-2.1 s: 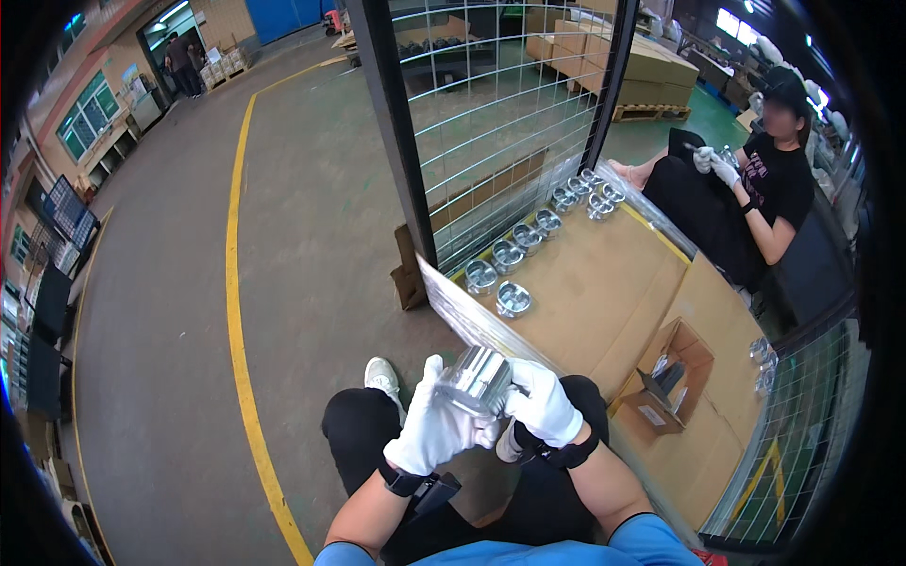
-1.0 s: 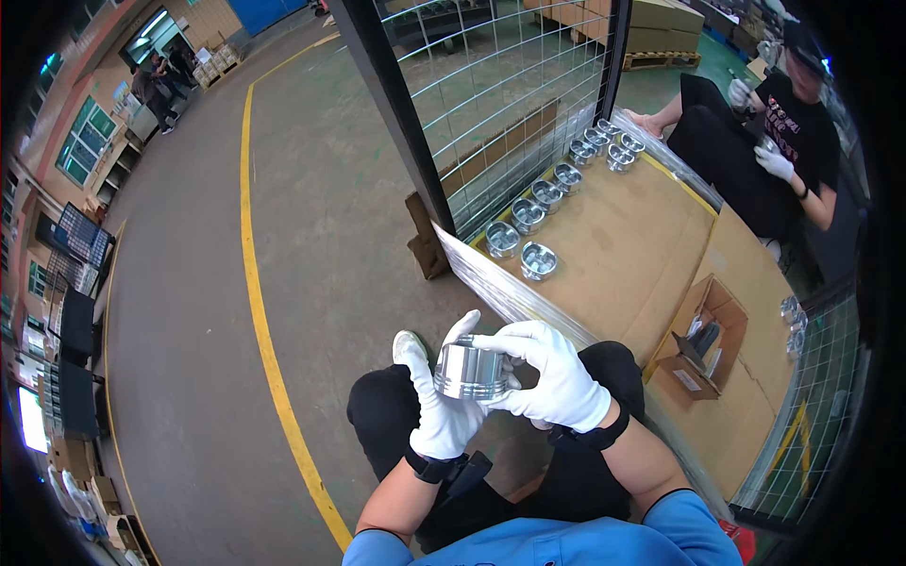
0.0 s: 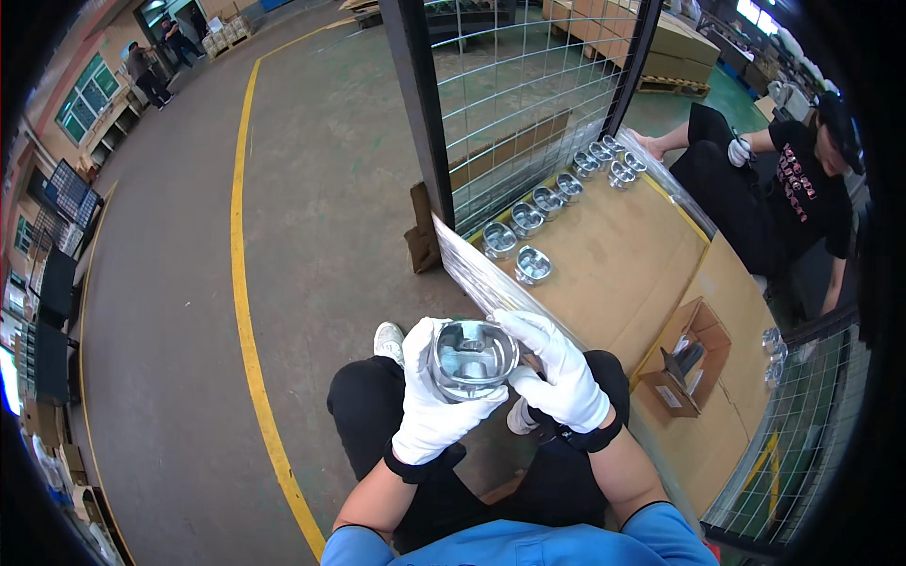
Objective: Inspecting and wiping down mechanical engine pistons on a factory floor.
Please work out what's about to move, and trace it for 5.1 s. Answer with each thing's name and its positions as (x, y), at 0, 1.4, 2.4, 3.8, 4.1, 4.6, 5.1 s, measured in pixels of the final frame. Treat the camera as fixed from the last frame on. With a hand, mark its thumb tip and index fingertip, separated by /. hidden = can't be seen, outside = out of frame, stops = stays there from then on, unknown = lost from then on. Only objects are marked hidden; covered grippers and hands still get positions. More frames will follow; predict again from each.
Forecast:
shiny metal piston: (471, 358) (485, 350) (484, 351) (486, 363) (491, 365) (464, 346) (452, 338)
black marker pen: hidden hidden hidden (584, 480) (555, 451) (583, 460) (514, 442)
left hand: (506, 401)/(434, 323) (496, 395)/(477, 312) (462, 373)/(486, 315) (520, 399)/(455, 318) (519, 395)/(458, 320) (476, 377)/(451, 312) (413, 353)/(462, 321)
right hand: (522, 378)/(499, 320) (707, 381)/(704, 382) (700, 393)/(697, 389) (576, 465)/(570, 445) (543, 435)/(540, 419) (583, 446)/(566, 438) (510, 438)/(500, 422)

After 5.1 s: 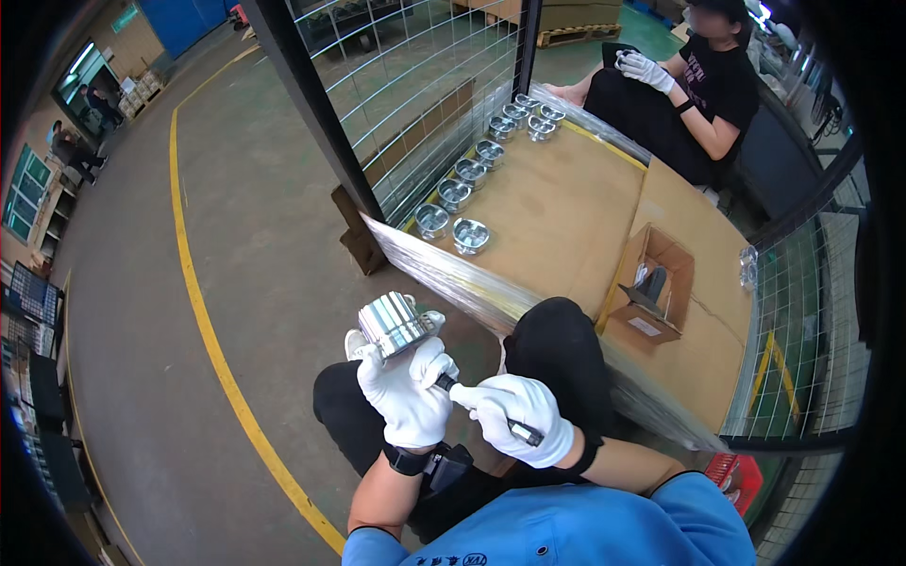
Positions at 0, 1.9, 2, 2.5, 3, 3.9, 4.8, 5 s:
shiny metal piston: (747, 277) (747, 277) (747, 277) (747, 277) (696, 291) (502, 325) (486, 347) (485, 349)
left hand: (361, 348)/(401, 306) (514, 394)/(518, 370) (512, 391)/(515, 369) (450, 356)/(453, 371) (452, 359)/(460, 360) (438, 357)/(450, 334) (428, 354)/(449, 342) (428, 355)/(449, 342)
right hand: (479, 405)/(464, 391) (674, 396)/(675, 401) (681, 385)/(683, 389) (743, 303)/(749, 292) (736, 295)/(735, 299) (497, 298)/(475, 301) (478, 308)/(454, 310) (478, 308)/(453, 309)

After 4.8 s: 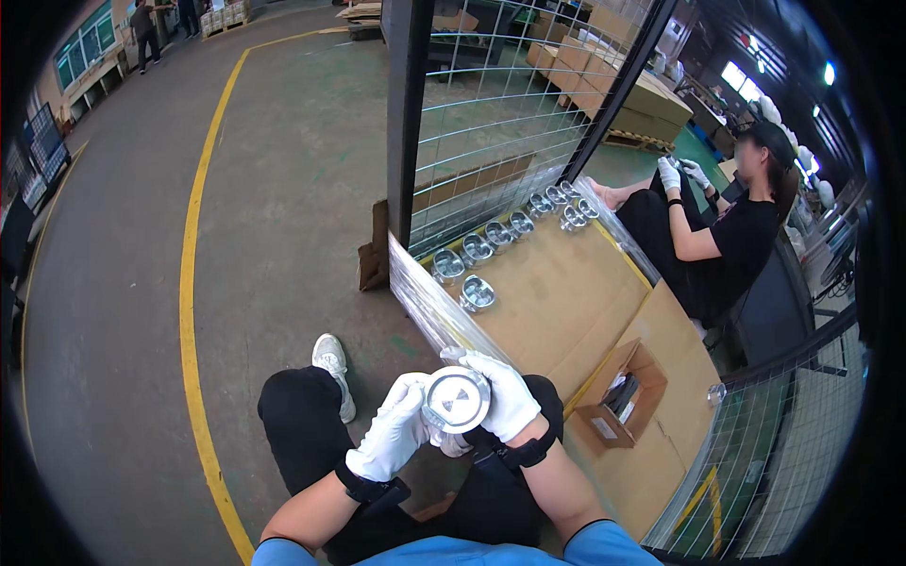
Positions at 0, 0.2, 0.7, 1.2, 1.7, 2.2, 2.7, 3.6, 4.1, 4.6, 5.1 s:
shiny metal piston: (456, 399) (454, 400) (443, 406) (405, 393) (400, 383) (404, 389) (401, 391) (415, 398) (408, 393) (409, 396) (413, 384)
left hand: (414, 387)/(434, 382) (413, 387)/(435, 382) (409, 371)/(455, 373) (372, 360)/(418, 355) (363, 355)/(405, 345) (433, 424)/(373, 343) (442, 432)/(359, 339) (415, 419)/(403, 364) (418, 410)/(397, 370) (426, 414)/(375, 363) (411, 423)/(411, 346)
right hand: (471, 362)/(447, 355) (471, 362)/(446, 354) (478, 361)/(460, 346) (433, 418)/(444, 367) (419, 417)/(431, 366) (429, 402)/(435, 349) (431, 411)/(426, 362) (434, 416)/(433, 371) (437, 408)/(435, 362) (434, 411)/(437, 372) (444, 404)/(439, 382)

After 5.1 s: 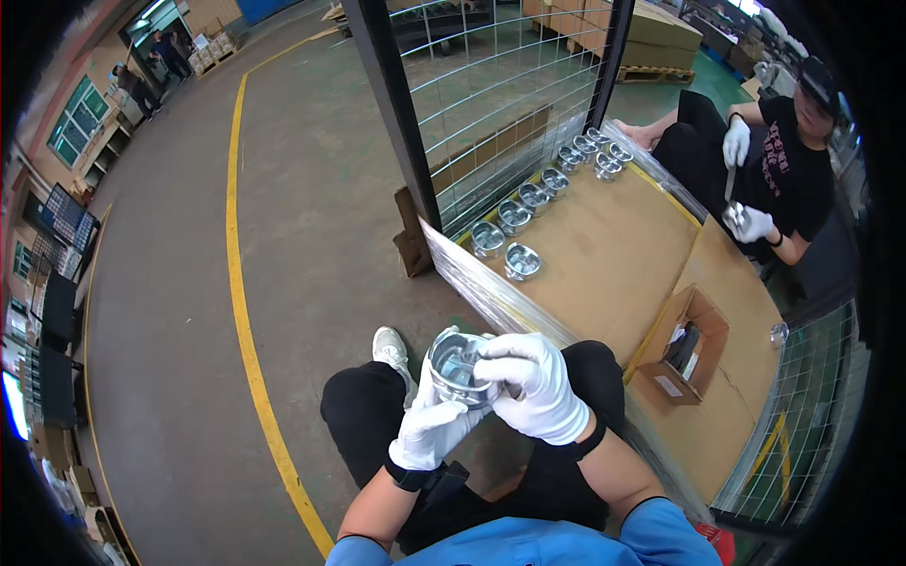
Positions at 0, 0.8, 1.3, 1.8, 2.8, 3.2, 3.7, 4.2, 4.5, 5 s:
shiny metal piston: (463, 368) (480, 376) (483, 384) (503, 393) (512, 418) (517, 417) (522, 435) (519, 431) (512, 426) (512, 424)
flat metal file: hidden (715, 336) (709, 307) (730, 380) (561, 448) (564, 448) (564, 441) (577, 437) stops
left hand: (458, 412)/(453, 332) (462, 414)/(464, 332) (464, 406)/(474, 348) (496, 412)/(501, 356) (497, 427)/(528, 386) (499, 432)/(529, 384) (506, 455)/(529, 390) (515, 472)/(517, 388) (511, 462)/(512, 384) (518, 465)/(504, 384)
right hand: (492, 386)/(480, 367) (707, 389)/(719, 356) (718, 340)/(714, 320) (754, 379)/(755, 378) (603, 455)/(575, 420) (608, 457)/(580, 419) (603, 454)/(577, 414) (617, 449)/(591, 409) (627, 450)/(602, 409) (613, 450)/(590, 410)

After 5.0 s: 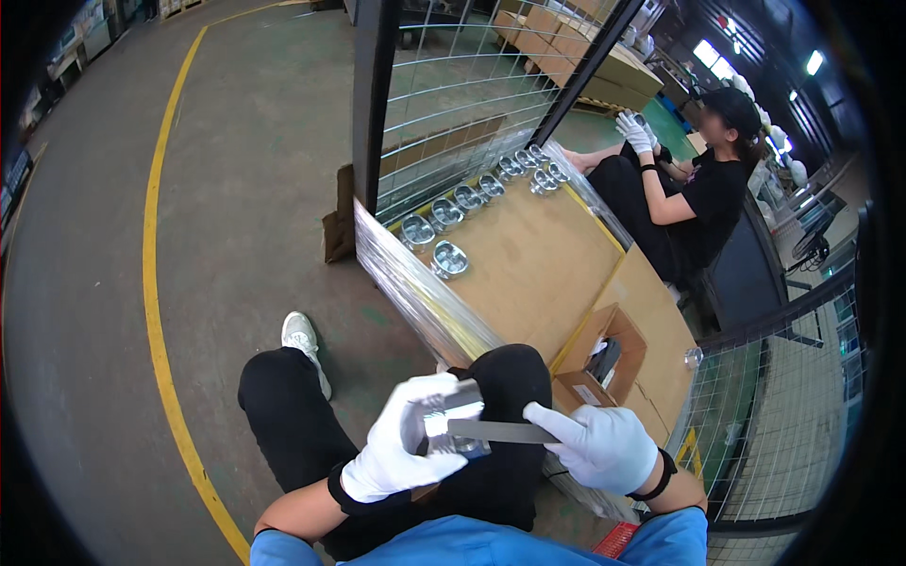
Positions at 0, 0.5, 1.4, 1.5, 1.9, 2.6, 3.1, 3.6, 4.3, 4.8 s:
shiny metal piston: (453, 420) (434, 411) (449, 430) (444, 425) (441, 421) (451, 460) (448, 462) (448, 474) (456, 471) (456, 471)
flat metal file: (515, 433) (495, 428) (485, 432) (480, 430) (495, 435) (528, 460) (518, 476) (534, 475) (532, 466) (528, 467)
left hand: (462, 462)/(443, 379) (457, 455)/(425, 379) (459, 466)/(434, 385) (449, 466)/(429, 379) (448, 463)/(425, 372) (446, 471)/(488, 417) (448, 476)/(487, 418) (451, 486)/(500, 437) (471, 465)/(503, 449) (467, 464)/(500, 454)
right hand: (552, 448)/(532, 408) (531, 445)/(516, 405) (520, 451)/(508, 413) (519, 452)/(507, 415) (530, 453)/(515, 415) (570, 460)/(534, 430) (559, 471)/(524, 444) (558, 484)/(545, 452) (558, 471)/(546, 443) (556, 469)/(545, 439)

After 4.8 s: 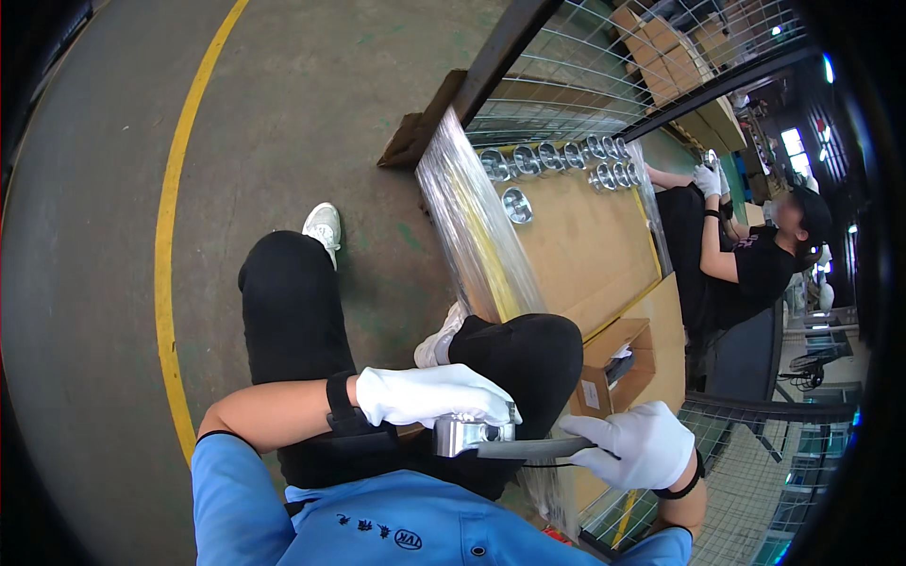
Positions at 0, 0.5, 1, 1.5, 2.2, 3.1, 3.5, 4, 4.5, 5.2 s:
shiny metal piston: (474, 430) (444, 369) (467, 353) (464, 335) (457, 303) (431, 298) (432, 303) (462, 317) (463, 331) (559, 234)
flat metal file: (541, 449) (678, 379) (661, 376) (642, 355) hidden (622, 387) (604, 403) (604, 403) (604, 403) hidden
left hand: (495, 427)/(521, 425) (450, 318)/(500, 356) (448, 350)/(490, 302) (428, 357)/(466, 288) (451, 327)/(442, 247) (418, 317)/(420, 245) (420, 320)/(423, 249) (462, 359)/(443, 258) (451, 367)/(457, 268) (501, 257)/(506, 206)
right hand: (570, 460)/(570, 425) (669, 410)/(648, 385) (653, 393)/(664, 376) (637, 378)/(651, 361) (641, 389)/(663, 365) (617, 415)/(623, 401) (608, 427)/(605, 426) (634, 420)/(645, 406) (507, 391)/(558, 343) (567, 274)/(566, 264)

